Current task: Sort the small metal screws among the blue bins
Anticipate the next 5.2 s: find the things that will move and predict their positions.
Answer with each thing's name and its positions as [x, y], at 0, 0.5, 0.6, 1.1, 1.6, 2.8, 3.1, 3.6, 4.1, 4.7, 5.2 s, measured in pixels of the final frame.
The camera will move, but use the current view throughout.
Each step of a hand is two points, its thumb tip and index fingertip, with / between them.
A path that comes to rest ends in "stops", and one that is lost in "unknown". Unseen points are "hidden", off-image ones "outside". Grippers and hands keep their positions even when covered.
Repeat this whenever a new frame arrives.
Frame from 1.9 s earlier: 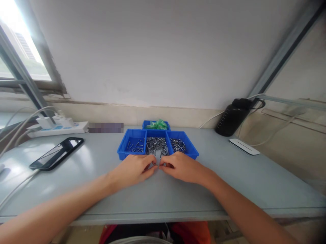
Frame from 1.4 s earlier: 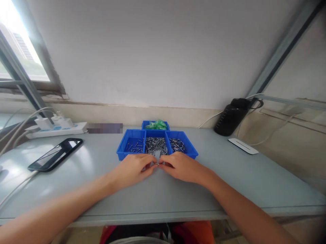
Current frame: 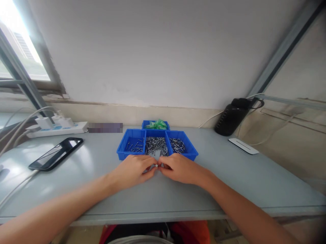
small metal screw: hidden hidden hidden hidden [156, 158] [157, 170] [156, 169] [155, 167] [154, 167] [152, 170] [152, 169]
left hand: [155, 168]/[155, 168] [148, 156]/[144, 156] [142, 148]/[138, 149] [153, 175]/[149, 174] [151, 170]/[151, 158] [151, 171]/[149, 172] [152, 171]/[149, 172] [153, 171]/[150, 173] [151, 170]/[149, 172] [151, 172]/[149, 172] [151, 173]/[148, 175]
right hand: [162, 167]/[162, 170] [163, 168]/[163, 161] [164, 168]/[165, 161] [164, 169]/[162, 164] [163, 169]/[161, 161] [164, 169]/[164, 171] [164, 166]/[166, 172] [161, 165]/[166, 171] [161, 166]/[164, 171] [161, 166]/[162, 172] [161, 167]/[160, 171]

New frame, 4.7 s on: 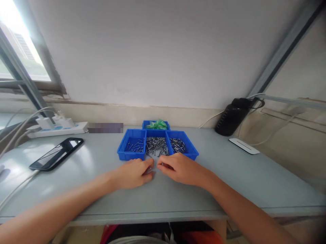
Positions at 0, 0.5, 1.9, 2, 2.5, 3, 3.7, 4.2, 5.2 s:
left hand: [152, 172]/[150, 172] [151, 173]/[149, 174] [151, 176]/[150, 178] [151, 176]/[150, 177] [151, 178]/[150, 179] [150, 174]/[148, 178] [160, 176]/[167, 173] [159, 174]/[170, 166] [156, 170]/[149, 174]
right hand: [161, 166]/[163, 171] [162, 167]/[161, 171] [161, 170]/[162, 173] [161, 170]/[162, 173] [161, 170]/[164, 174] [158, 171]/[161, 172] [157, 175]/[153, 171] [157, 173]/[156, 182] [160, 167]/[167, 175]

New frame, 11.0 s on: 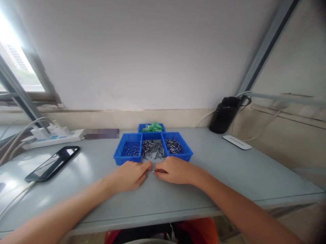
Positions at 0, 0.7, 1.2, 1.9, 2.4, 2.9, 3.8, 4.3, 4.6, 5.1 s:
right hand: [158, 173]/[161, 177] [158, 174]/[160, 177] [158, 172]/[161, 177] [161, 173]/[167, 178] [160, 172]/[167, 177] [160, 173]/[168, 177] [159, 171]/[165, 176] [159, 170]/[163, 176] stops

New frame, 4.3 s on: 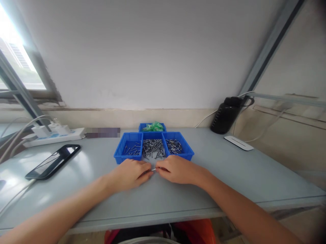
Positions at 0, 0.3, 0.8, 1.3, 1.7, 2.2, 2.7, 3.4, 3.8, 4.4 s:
left hand: [151, 173]/[146, 175] [151, 174]/[150, 174] [152, 171]/[151, 172] [153, 175]/[155, 175] [150, 173]/[150, 173] [149, 172]/[145, 174] [151, 171]/[144, 173] [150, 170]/[147, 174] [148, 171]/[142, 175] [149, 172]/[144, 176]
right hand: [160, 170]/[163, 176] [159, 170]/[162, 176] [159, 171]/[162, 176] [160, 172]/[162, 177] [159, 173]/[161, 177] [158, 170]/[162, 175] [156, 171]/[159, 175] [154, 171]/[156, 171] [157, 170]/[161, 173] [155, 171]/[160, 174]

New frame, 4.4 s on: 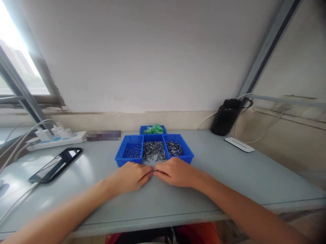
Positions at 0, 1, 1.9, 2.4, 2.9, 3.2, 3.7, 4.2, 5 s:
left hand: [151, 175]/[146, 179] [156, 181]/[152, 182] [152, 179]/[147, 180] [157, 183]/[151, 185] [158, 184]/[151, 188] [156, 175]/[154, 174] [150, 171]/[146, 175] stops
right hand: [156, 174]/[161, 176] [156, 173]/[163, 176] [155, 181]/[163, 179] [157, 181]/[151, 175] [157, 178]/[157, 182] [159, 174]/[159, 176] [162, 168]/[163, 170] [162, 167]/[161, 169] [161, 168]/[160, 169]

